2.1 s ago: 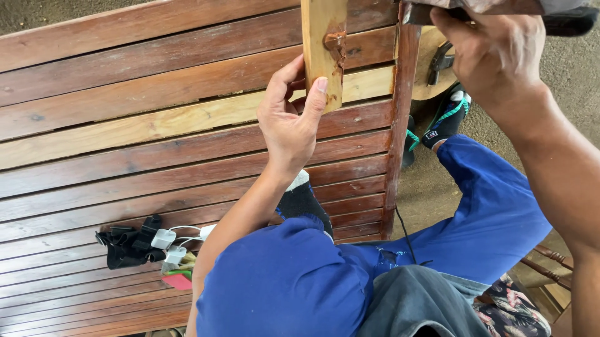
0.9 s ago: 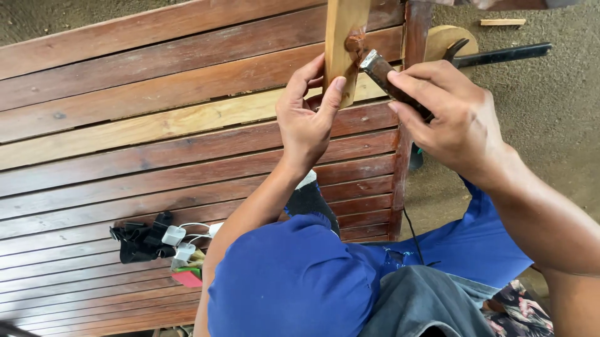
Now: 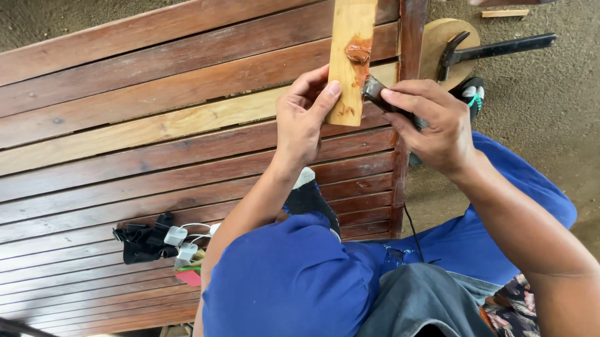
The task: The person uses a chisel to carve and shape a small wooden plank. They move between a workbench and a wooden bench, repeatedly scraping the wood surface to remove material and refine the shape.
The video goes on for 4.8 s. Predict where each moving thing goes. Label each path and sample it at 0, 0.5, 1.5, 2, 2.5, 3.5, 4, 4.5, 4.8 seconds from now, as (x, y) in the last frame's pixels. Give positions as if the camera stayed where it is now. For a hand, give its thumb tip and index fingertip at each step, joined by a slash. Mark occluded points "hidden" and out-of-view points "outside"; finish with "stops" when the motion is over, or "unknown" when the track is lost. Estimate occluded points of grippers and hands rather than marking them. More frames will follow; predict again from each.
small light wooden plank with brown putty: (352, 41) (352, 44) (329, 34) (326, 34) (325, 36) (329, 37) (333, 38) (349, 41) (343, 41)
black-handled flat chisel: (412, 118) (424, 119) (477, 34) (485, 15) (490, 14) (439, 72) (435, 95) (408, 112) (416, 132)
left hand: (337, 88)/(333, 67) (342, 92)/(329, 66) (328, 82)/(311, 57) (324, 82)/(307, 58) (324, 83)/(306, 58) (327, 82)/(312, 57) (330, 81)/(317, 56) (343, 88)/(330, 62) (334, 85)/(325, 60)
right hand: (384, 111)/(384, 96) (400, 111)/(403, 90) (444, 40)/(435, 26) (446, 18)/(428, 17) (439, 15)/(430, 14) (420, 54)/(430, 19) (414, 82)/(418, 51) (386, 109)/(379, 82) (390, 129)/(384, 105)

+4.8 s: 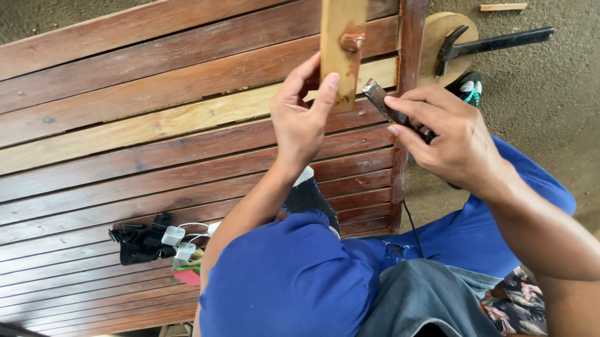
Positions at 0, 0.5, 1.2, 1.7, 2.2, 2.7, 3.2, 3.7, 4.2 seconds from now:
small light wooden plank with brown putty: (343, 35) (350, 36) (357, 42) (359, 43) (359, 43) (330, 31) (333, 32) (327, 32) (327, 33)
black-handled flat chisel: (417, 128) (419, 119) (413, 123) (419, 112) (425, 102) (451, 88) (489, 17) (498, 17) (514, 20)
left hand: (334, 80)/(324, 54) (333, 81)/(330, 59) (339, 83)/(335, 58) (340, 86)/(340, 63) (349, 89)/(334, 62) (327, 76)/(310, 48) (328, 80)/(311, 52) stops
right hand: (391, 125)/(385, 101) (408, 107)/(404, 75) (397, 121)/(390, 96) (400, 104)/(396, 91) (408, 95)/(397, 86) (438, 80)/(429, 54) (440, 27)/(430, 21) (450, 17)/(431, 18) (458, 17)/(444, 9)

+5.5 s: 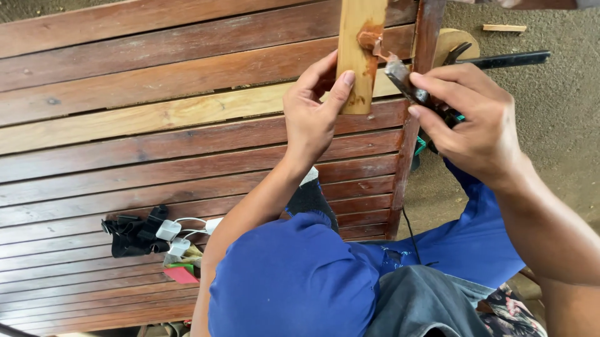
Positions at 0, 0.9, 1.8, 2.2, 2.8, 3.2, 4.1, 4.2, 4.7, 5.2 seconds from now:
small light wooden plank with brown putty: (361, 33) (378, 40) (355, 28) (350, 28) (348, 30) (349, 30) (361, 36) (363, 37) stops
black-handled flat chisel: (431, 104) (436, 97) (503, 34) (507, 36) (502, 39) (466, 75) (429, 103) (426, 103) (430, 107) (444, 105)
left hand: (350, 79)/(342, 53) (367, 86)/(351, 58) (348, 75)/(331, 48) (343, 74)/(327, 47) (342, 75)/(325, 48) (342, 75)/(327, 47) (352, 80)/(339, 51) (353, 80)/(340, 52) (352, 80)/(348, 52) (355, 82)/(342, 51)
right hand: (409, 102)/(414, 76) (418, 91)/(413, 76) (460, 37)/(448, 33) (463, 33)/(448, 34) (460, 33)/(442, 32) (449, 64)/(454, 33) (406, 97)/(407, 67) (402, 95)/(402, 67) (402, 100)/(409, 80) (424, 97)/(424, 76)

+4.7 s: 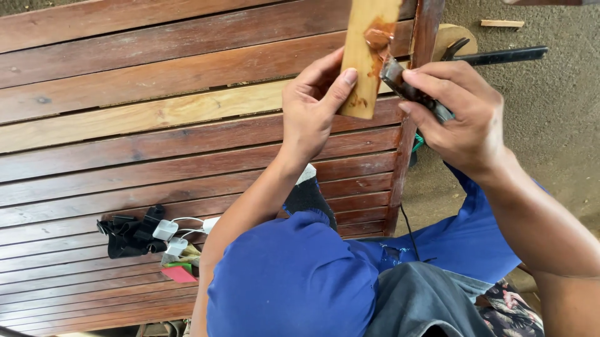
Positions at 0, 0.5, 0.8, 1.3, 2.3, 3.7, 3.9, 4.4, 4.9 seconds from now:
small light wooden plank with brown putty: (370, 33) (367, 33) (378, 38) (349, 26) (350, 29) (361, 32) (370, 36) stops
black-handled flat chisel: (431, 105) (446, 103) (436, 107) (456, 96) (520, 41) (454, 90) (444, 97) (446, 100) (451, 97)
left hand: (352, 77)/(347, 48) (355, 79)/(342, 47) (364, 84)/(349, 56) (345, 70)/(328, 40) (344, 73)/(328, 45) (352, 78)/(338, 49) (356, 79)/(345, 50) (354, 78)/(350, 50) (360, 81)/(347, 50)
right hand: (403, 98)/(411, 77) (425, 94)/(426, 73) (414, 98)/(414, 74) (452, 87)/(444, 66) (470, 37)/(459, 35) (432, 87)/(436, 57) (421, 88)/(420, 62) (418, 91)/(422, 72) (432, 89)/(429, 73)

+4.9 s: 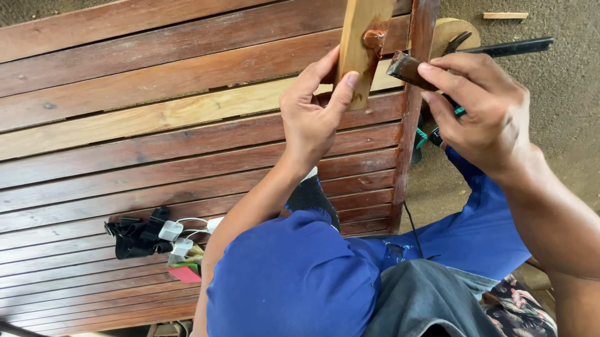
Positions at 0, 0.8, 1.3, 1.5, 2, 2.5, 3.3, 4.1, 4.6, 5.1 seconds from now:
small light wooden plank with brown putty: (365, 33) (350, 25) (350, 27) (347, 27) (350, 28) (350, 30) (349, 29) (338, 30) (252, 158) outside
black-handled flat chisel: (445, 92) (488, 54) (489, 42) (508, 41) (444, 91) (466, 87) (453, 91) (463, 67) (517, 131) outside
left hand: (354, 78)/(340, 48) (344, 71)/(326, 43) (343, 72)/(326, 45) (341, 71)/(324, 44) (343, 72)/(326, 44) (344, 73)/(327, 45) (343, 74)/(328, 46) (335, 72)/(317, 46) (247, 169)/(224, 157) unknown
right hand: (426, 85)/(423, 69) (465, 59)/(455, 39) (450, 39)/(437, 42) (456, 38)/(448, 39) (425, 79)/(431, 46) (448, 82)/(444, 52) (434, 78)/(440, 48) (444, 55)/(454, 19) (490, 108)/(490, 80) outside

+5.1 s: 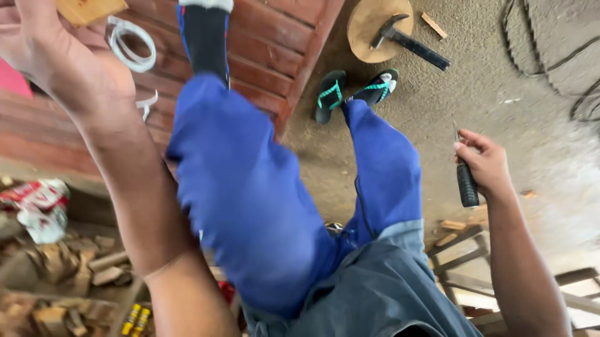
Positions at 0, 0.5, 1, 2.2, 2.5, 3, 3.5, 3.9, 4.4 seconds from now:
small light wooden plank with brown putty: (121, 15) (87, 269) (291, 259) outside outside outside outside (4, 328) outside
black-handled flat chisel: (463, 168) (528, 211) hidden (497, 238) (458, 234) (293, 267) (95, 233) (14, 220) outside
right hand: (456, 146)/(459, 133) (522, 197)/(511, 190) (492, 260)/(492, 258) (487, 229)/(474, 223) (443, 225)/(439, 223) (283, 263)/(276, 257) (73, 227)/(79, 228) outside/(4, 206) outside

